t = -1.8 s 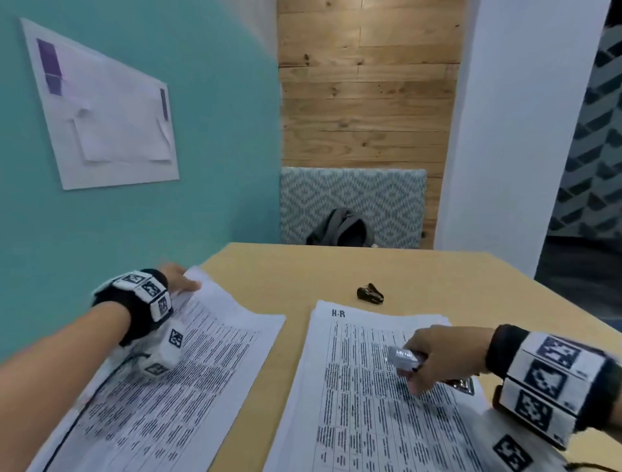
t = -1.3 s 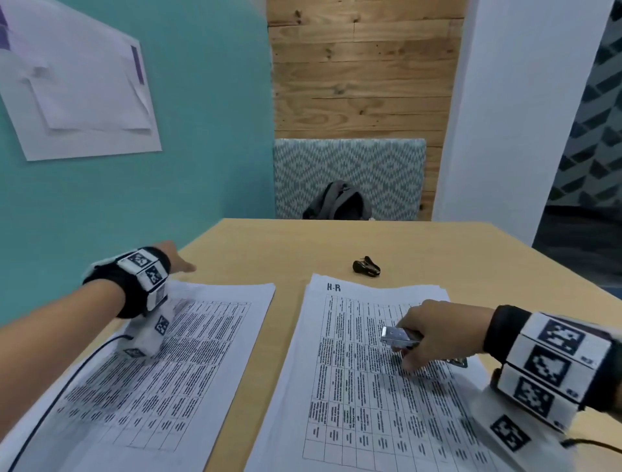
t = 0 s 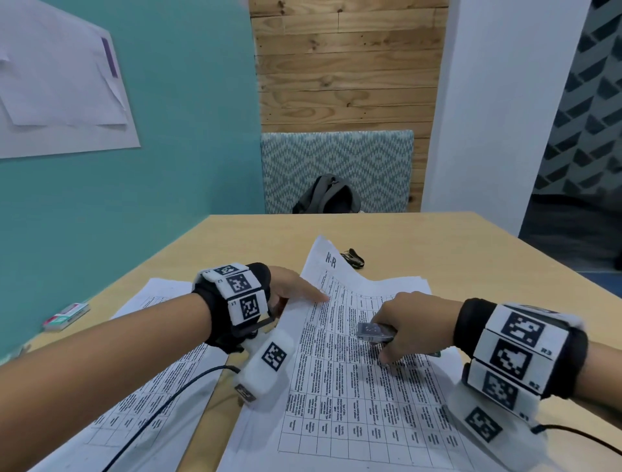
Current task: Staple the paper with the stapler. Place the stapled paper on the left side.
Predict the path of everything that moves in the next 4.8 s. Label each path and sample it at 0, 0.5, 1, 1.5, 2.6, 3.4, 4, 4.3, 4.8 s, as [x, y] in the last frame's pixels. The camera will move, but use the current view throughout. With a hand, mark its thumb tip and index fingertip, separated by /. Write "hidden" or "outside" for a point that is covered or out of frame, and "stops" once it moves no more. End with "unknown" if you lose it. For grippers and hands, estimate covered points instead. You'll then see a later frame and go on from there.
silver and green stapler: [377, 333] [493, 231] [581, 161] [552, 188] [580, 187] outside outside outside outside
paper packet marked H.R: [355, 365] [363, 304] [418, 160] [404, 197] [424, 180] hidden hidden hidden [383, 137]
left hand: [324, 301]/[317, 308] [325, 236]/[332, 231] [338, 106]/[330, 105] [309, 20]/outside [309, 9]/[313, 23] [357, 13]/outside [351, 34]/outside [394, 57]/[343, 18] [293, 49]/[292, 40]
right hand: [371, 356]/[392, 341] [458, 218]/[465, 225] [519, 133]/[541, 157] [500, 160]/[525, 185] [522, 159]/[518, 169] outside outside outside outside

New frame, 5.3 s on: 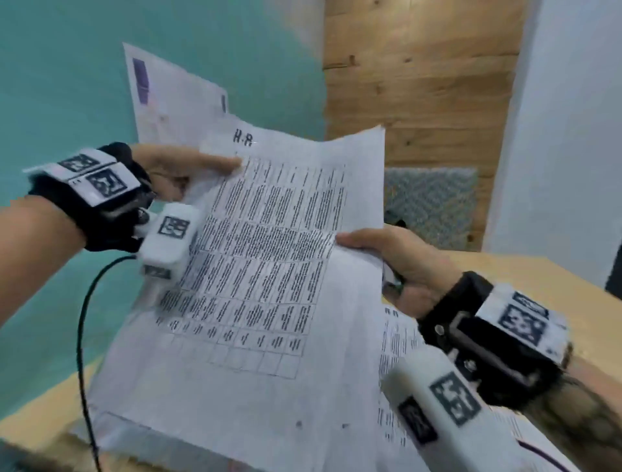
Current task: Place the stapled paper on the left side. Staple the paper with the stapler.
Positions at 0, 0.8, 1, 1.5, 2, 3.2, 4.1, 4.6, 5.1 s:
silver and green stapler: [392, 279] [317, 360] [370, 330] [558, 394] [547, 402] [606, 299] outside outside outside
paper packet marked H.R: [262, 277] [225, 353] [331, 305] stops
paper packet marked H.R: [398, 341] [398, 341] [398, 341] [398, 341] [447, 401] [483, 305] [530, 244] [560, 252] [532, 246]
left hand: [243, 186]/[248, 196] [201, 334]/[183, 333] [211, 318]/[191, 306] [360, 346]/[348, 347] [369, 349]/[346, 347] [423, 257]/[423, 245] [447, 128]/[431, 82] [483, 105]/[471, 101] [459, 97]/[455, 97]
right hand: [334, 240]/[326, 238] [295, 356]/[307, 351] [340, 323]/[352, 320] [525, 391]/[544, 386] [498, 391]/[522, 385] [553, 274]/[556, 275] [596, 194]/[621, 189] [615, 196]/[620, 198] [595, 206]/[595, 192]

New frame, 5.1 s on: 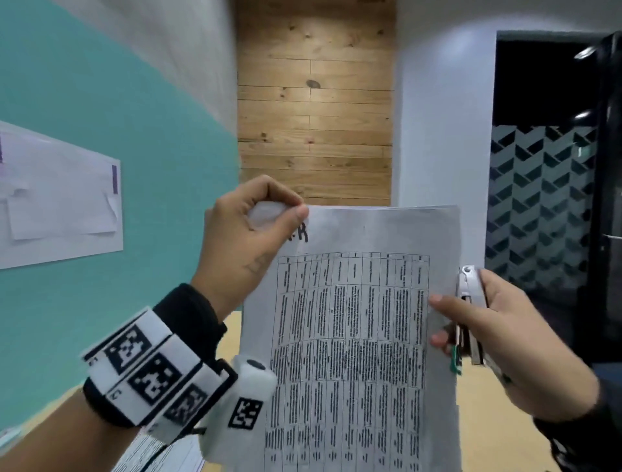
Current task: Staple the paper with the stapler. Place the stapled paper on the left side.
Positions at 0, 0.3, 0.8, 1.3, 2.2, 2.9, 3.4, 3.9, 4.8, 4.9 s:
silver and green stapler: [469, 317] [460, 311] [485, 222] [336, 149] [478, 152] [448, 324] [409, 312] [203, 437] [420, 434] [441, 442]
paper packet marked H.R: [352, 360] [342, 358] [331, 356] [328, 368] [328, 360] [342, 354] [256, 313] [76, 465] outside outside
left hand: [311, 206]/[306, 207] [294, 244]/[287, 214] [281, 220]/[274, 230] [298, 224]/[283, 245] [302, 225]/[289, 226] [284, 244]/[271, 225] [203, 284]/[209, 264] [51, 398]/[58, 392] [216, 418]/[212, 409] [251, 441]/[238, 441]
right hand: [423, 292]/[423, 279] [420, 290]/[422, 279] [497, 172]/[508, 181] [314, 110]/[329, 135] [441, 117]/[467, 132] [404, 303]/[418, 308] [360, 294]/[370, 302] [175, 437]/[183, 438] [391, 444]/[412, 457] [413, 451]/[434, 464]

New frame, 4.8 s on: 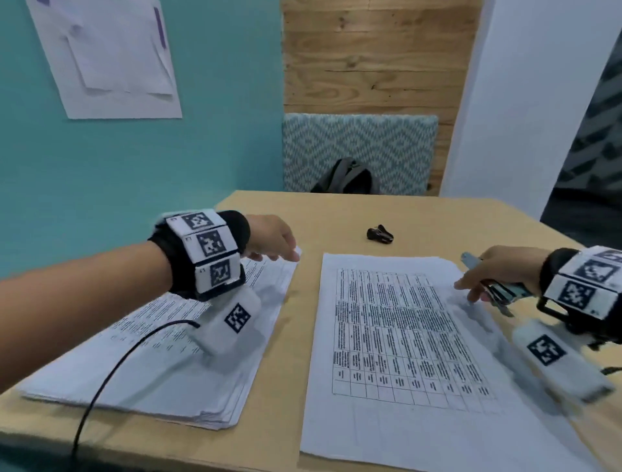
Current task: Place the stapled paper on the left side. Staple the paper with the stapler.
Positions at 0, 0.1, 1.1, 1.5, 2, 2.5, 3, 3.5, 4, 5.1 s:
silver and green stapler: [493, 285] [513, 294] [504, 309] [494, 300] [583, 189] [588, 201] outside outside outside outside
unmarked printed paper packet: [403, 341] [403, 341] [421, 342] [420, 337] [463, 203] [474, 213] [495, 166] [496, 156] [546, 132] [620, 89]
left hand: [298, 258]/[292, 253] [328, 279]/[315, 279] [351, 311]/[343, 294] [352, 309]/[341, 292] [387, 164]/[393, 156] [384, 134]/[395, 146] [427, 84]/[406, 82] [407, 13]/outside [467, 14]/outside outside
right hand: [459, 292]/[479, 302] [480, 299]/[500, 309] [464, 307]/[480, 308] [466, 300]/[475, 291] [530, 173]/[550, 164] [537, 187]/[581, 196] [553, 186]/[586, 188] [554, 167]/[581, 171] outside outside

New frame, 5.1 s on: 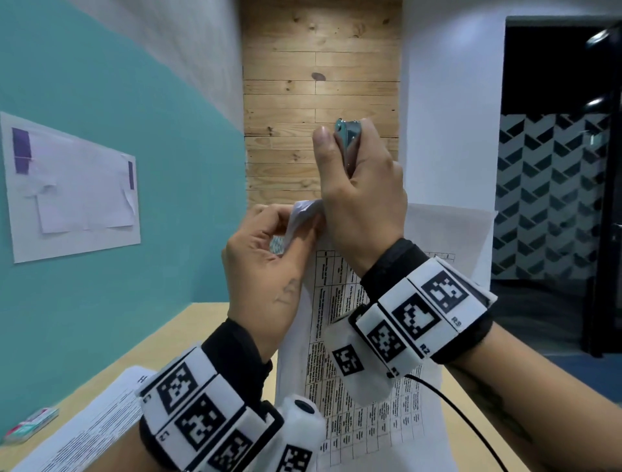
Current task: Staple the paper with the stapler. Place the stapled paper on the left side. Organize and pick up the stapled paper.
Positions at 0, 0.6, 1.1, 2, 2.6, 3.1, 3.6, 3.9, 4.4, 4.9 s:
silver and green stapler: [347, 146] [471, 150] [463, 328] [276, 359] [239, 430] [242, 453] [371, 432] [431, 431] [327, 416] [327, 443]
unmarked printed paper packet: [364, 355] [360, 344] [359, 339] [148, 396] outside outside [267, 469] [328, 459] outside outside
left hand: [318, 211]/[326, 219] [313, 206]/[309, 215] [295, 201]/[290, 207] [120, 336]/[100, 349] [92, 414]/[61, 432] [63, 464]/outside [197, 469]/[208, 442] [270, 464]/[273, 408] [269, 470]/[273, 416] [273, 470]/[276, 414]
right hand: [314, 123]/[341, 164] [445, 99]/[459, 126] [431, 296]/[442, 304] [244, 359]/[250, 356] [209, 431]/[224, 428] [205, 448]/[219, 446] [346, 425]/[359, 436] [395, 426]/[413, 438] [315, 439]/[322, 417] [292, 449]/[316, 416]

